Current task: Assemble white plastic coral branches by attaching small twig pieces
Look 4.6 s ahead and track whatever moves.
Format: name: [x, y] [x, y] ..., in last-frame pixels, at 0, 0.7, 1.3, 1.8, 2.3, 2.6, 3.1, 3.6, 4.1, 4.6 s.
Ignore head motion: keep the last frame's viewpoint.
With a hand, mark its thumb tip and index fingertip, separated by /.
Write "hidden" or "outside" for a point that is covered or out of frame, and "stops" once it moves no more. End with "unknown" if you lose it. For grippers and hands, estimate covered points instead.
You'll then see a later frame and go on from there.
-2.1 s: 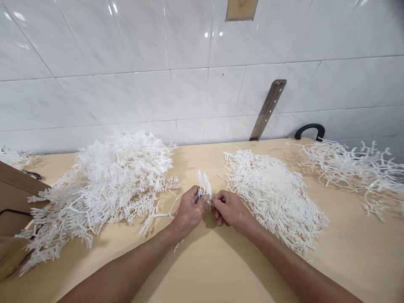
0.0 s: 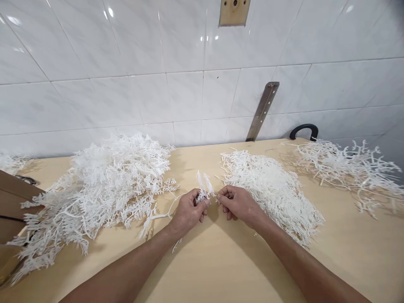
left hand: [212, 199]/[207, 202] [213, 205]/[212, 209] [217, 210]/[218, 210] [210, 193]/[212, 205] [211, 197]/[209, 201] [211, 197]/[208, 201] [208, 195]/[204, 204] [207, 197]/[204, 206] [213, 201]/[211, 201] [208, 204]/[210, 199]
right hand: [219, 198]/[220, 200] [221, 190]/[216, 188] [216, 198]/[212, 196] [213, 196]/[212, 198] [212, 195]/[212, 200] [212, 195]/[215, 202] [211, 198]/[215, 205] [211, 199]/[216, 206] stops

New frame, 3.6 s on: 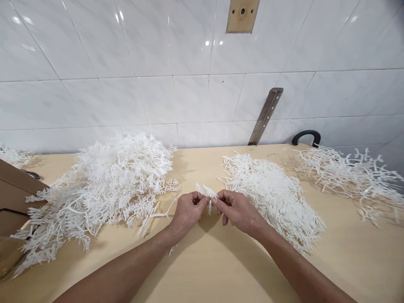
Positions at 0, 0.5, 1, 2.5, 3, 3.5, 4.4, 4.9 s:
left hand: [210, 198]/[205, 208] [215, 202]/[213, 202] stops
right hand: [213, 201]/[217, 208] [214, 200]/[220, 209] [213, 199]/[220, 209] [213, 200]/[226, 208] [214, 203]/[222, 209] [213, 199]/[219, 207] [213, 196]/[212, 201] [213, 200]/[212, 201]

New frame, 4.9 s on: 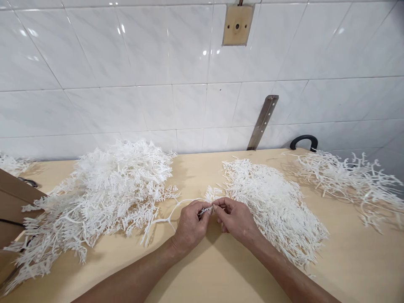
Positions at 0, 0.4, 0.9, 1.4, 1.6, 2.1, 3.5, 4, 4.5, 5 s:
small white plastic twig: hidden hidden hidden hidden hidden hidden hidden [251, 185] [213, 204] [213, 206]
right hand: [214, 207]/[212, 208] [214, 207]/[212, 209] [214, 206]/[213, 210] [215, 208]/[212, 210] [214, 207]/[213, 210] [213, 204]/[212, 209] [216, 207]/[214, 210] [245, 187]/[245, 186] [217, 204]/[213, 207] [218, 206]/[215, 210]

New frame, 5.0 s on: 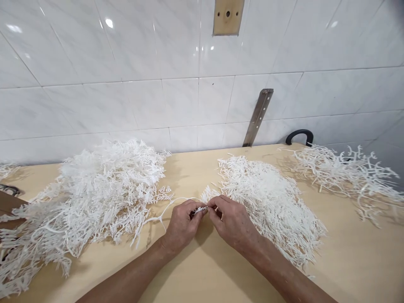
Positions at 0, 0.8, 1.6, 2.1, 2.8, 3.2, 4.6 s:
left hand: [204, 210]/[212, 208] [205, 208]/[210, 211] [205, 207]/[205, 212] [207, 207]/[208, 208] [209, 209]/[213, 218] [205, 202]/[203, 211] [201, 213]/[195, 215]
right hand: [212, 207]/[209, 211] [212, 206]/[210, 211] [226, 198]/[224, 195] [209, 208]/[207, 207] [212, 206]/[211, 209] [208, 207]/[208, 211] [206, 209]/[206, 213]

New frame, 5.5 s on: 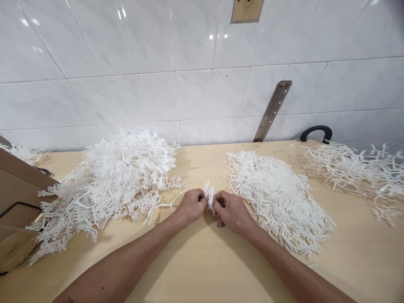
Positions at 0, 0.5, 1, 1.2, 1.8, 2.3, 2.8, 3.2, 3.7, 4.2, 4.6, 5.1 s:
white plastic coral branch: [206, 191] [203, 186] [206, 187] [205, 187] [207, 189] [206, 187] [202, 185] stops
small white plastic twig: hidden [239, 180] [211, 196] [212, 196] [213, 195] [212, 197] [208, 191] stops
left hand: [206, 202]/[204, 205] [209, 194]/[201, 198] [210, 195]/[204, 201] [208, 198]/[205, 202] [209, 198]/[206, 203] [211, 194]/[204, 201] [207, 191]/[202, 199] stops
right hand: [214, 205]/[213, 206] [240, 184]/[237, 182] [214, 200]/[219, 211] [213, 203]/[216, 209] [214, 204]/[218, 208] [214, 199]/[217, 205] [213, 198]/[215, 204] [214, 199]/[216, 205] [215, 199]/[216, 203] [212, 200]/[214, 202] stops

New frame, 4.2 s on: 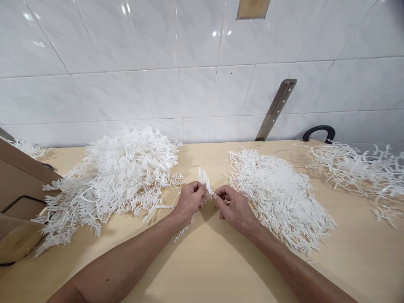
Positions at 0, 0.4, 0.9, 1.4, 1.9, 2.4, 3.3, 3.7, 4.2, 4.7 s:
left hand: [209, 186]/[203, 193] [209, 185]/[202, 193] [209, 185]/[203, 194] [208, 186]/[203, 194] [208, 185]/[203, 193] [206, 189]/[202, 195] [209, 184]/[203, 194] [206, 189]/[203, 196] [209, 193]/[208, 193] [209, 196]/[206, 195]
right hand: [214, 196]/[216, 199] [213, 196]/[216, 199] [213, 197]/[215, 199] [214, 196]/[214, 197] [216, 195]/[217, 199] [211, 205]/[215, 208] [218, 194]/[216, 198] [211, 198]/[212, 205] [217, 199]/[216, 202] [213, 203]/[215, 206]

